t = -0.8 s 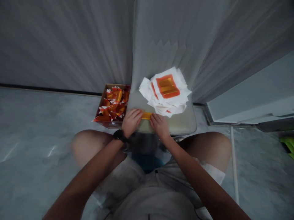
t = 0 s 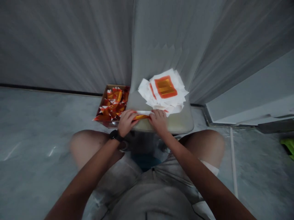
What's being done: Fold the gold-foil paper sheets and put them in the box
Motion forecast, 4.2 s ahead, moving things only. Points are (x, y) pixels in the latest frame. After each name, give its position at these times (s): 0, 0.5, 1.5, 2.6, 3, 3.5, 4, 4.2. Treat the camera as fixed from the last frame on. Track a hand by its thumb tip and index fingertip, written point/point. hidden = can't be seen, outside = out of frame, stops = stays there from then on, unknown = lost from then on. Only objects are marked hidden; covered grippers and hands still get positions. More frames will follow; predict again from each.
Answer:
white and orange gold-foil paper sheet: (143, 115) (142, 118) (142, 119) (141, 117) (141, 117) (137, 121) (139, 122) (140, 122)
left hand: (139, 120)/(139, 115) (135, 124)/(137, 122) (136, 123)/(140, 120) (143, 122)/(137, 112) (142, 123)/(132, 114) (122, 119)/(127, 115) (138, 125)/(138, 116) (139, 125)/(139, 116)
right hand: (149, 117)/(149, 116) (153, 124)/(146, 120) (146, 120)/(146, 117) (147, 116)/(147, 115) (146, 107)/(143, 118) (138, 125)/(136, 121) (143, 119)/(147, 113) (144, 118)/(145, 116)

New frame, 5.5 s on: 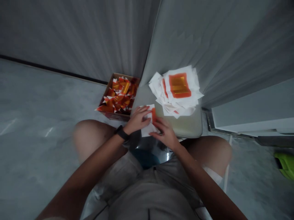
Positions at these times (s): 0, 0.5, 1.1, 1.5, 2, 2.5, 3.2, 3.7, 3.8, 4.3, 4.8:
white and orange gold-foil paper sheet: (150, 120) (151, 121) (155, 119) (158, 118) (155, 120) (153, 120) (153, 120) (152, 119) (152, 118) (154, 118) (155, 118)
left hand: (150, 118)/(153, 111) (151, 114)/(153, 110) (159, 122)/(157, 108) (159, 121)/(156, 108) (156, 118)/(158, 110) (154, 117)/(157, 108) (154, 119)/(154, 108) (151, 115)/(153, 106) (151, 114)/(153, 106) (151, 114)/(150, 103) (153, 118)/(154, 109)
right hand: (151, 131)/(151, 122) (162, 130)/(160, 127) (164, 126)/(164, 123) (168, 126)/(167, 123) (160, 129)/(158, 124) (156, 109)/(157, 108) (157, 108)/(156, 109) (153, 126)/(159, 114) (156, 128)/(160, 117) (163, 123)/(163, 115) (166, 119)/(160, 118)

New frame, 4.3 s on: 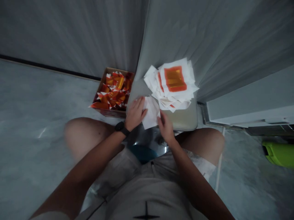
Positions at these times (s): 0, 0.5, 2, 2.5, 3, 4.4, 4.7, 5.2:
white and orange gold-foil paper sheet: (150, 112) (150, 113) (147, 116) (147, 117) (148, 115) (157, 122) (166, 122) (173, 122)
left hand: (147, 109)/(145, 97) (149, 113)/(149, 103) (143, 104)/(146, 100) (145, 101)/(144, 99) (144, 102)/(145, 101) (154, 107)/(153, 108) (160, 108)/(158, 110) (169, 110)/(166, 112)
right hand: (159, 117)/(159, 109) (162, 113)/(156, 112) (149, 105)/(145, 104) (148, 103)/(149, 101) (148, 106)/(147, 103) (154, 108)/(154, 110) (162, 109)/(161, 110) (167, 110)/(166, 111)

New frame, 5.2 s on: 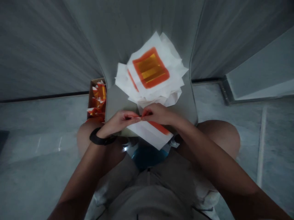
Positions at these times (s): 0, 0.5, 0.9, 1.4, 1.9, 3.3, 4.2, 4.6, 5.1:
white and orange gold-foil paper sheet: (152, 132) (132, 122) (126, 122) (124, 120) (123, 120) (122, 121) (130, 128) (126, 127) (126, 129)
left hand: (140, 120)/(141, 121) (122, 126)/(125, 124) (119, 134)/(120, 132) (117, 132)/(117, 132) (119, 136)/(123, 137) (120, 137)/(123, 140) (128, 144)/(132, 146) (127, 143)/(130, 146) (127, 147)/(130, 150)
right hand: (142, 118)/(142, 119) (135, 126)/(127, 114) (133, 135)/(126, 133) (126, 137)/(125, 136) (125, 133)/(125, 132) (124, 130)/(127, 129) (131, 139)/(135, 145) (138, 135)/(138, 140) (139, 135)/(139, 142)

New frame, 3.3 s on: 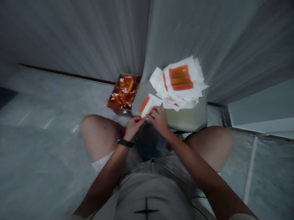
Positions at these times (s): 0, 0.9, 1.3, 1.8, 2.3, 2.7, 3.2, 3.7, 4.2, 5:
white and orange gold-foil paper sheet: (150, 106) (155, 112) (152, 112) (153, 113) (144, 108) (147, 108) stops
left hand: (146, 117)/(144, 122) (152, 124)/(151, 129) (151, 123)/(149, 128) (152, 125)/(149, 130) (144, 119)/(143, 126) (143, 116)/(143, 119) (146, 101)/(148, 96) (145, 102)/(149, 97) (142, 99)/(139, 99) (144, 102)/(150, 98)
right hand: (148, 114)/(149, 115) (155, 121)/(154, 128) (161, 120)/(157, 125) (162, 120)/(159, 126) (149, 98)/(150, 105) (152, 96)/(152, 97) (150, 101)/(147, 98) (147, 103)/(146, 100) (147, 101)/(149, 101) (150, 100)/(146, 99)

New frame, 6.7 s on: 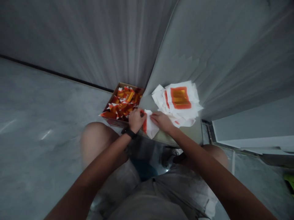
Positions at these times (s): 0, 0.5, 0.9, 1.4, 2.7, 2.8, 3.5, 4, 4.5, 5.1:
white and orange gold-foil paper sheet: (150, 124) (151, 124) (151, 124) (151, 125) (147, 126) (147, 126) (146, 128) (149, 129) stops
left hand: (145, 113)/(143, 112) (147, 115)/(149, 114) (149, 117)/(150, 116) (147, 114)/(145, 112) (150, 114)/(150, 115) (150, 115)/(150, 115) (149, 113)/(149, 115) (150, 114)/(151, 117) (151, 116)/(152, 118) (150, 119)/(151, 119)
right hand: (151, 118)/(150, 117) (153, 116)/(150, 117) (151, 112)/(151, 110) (149, 114)/(151, 112) stops

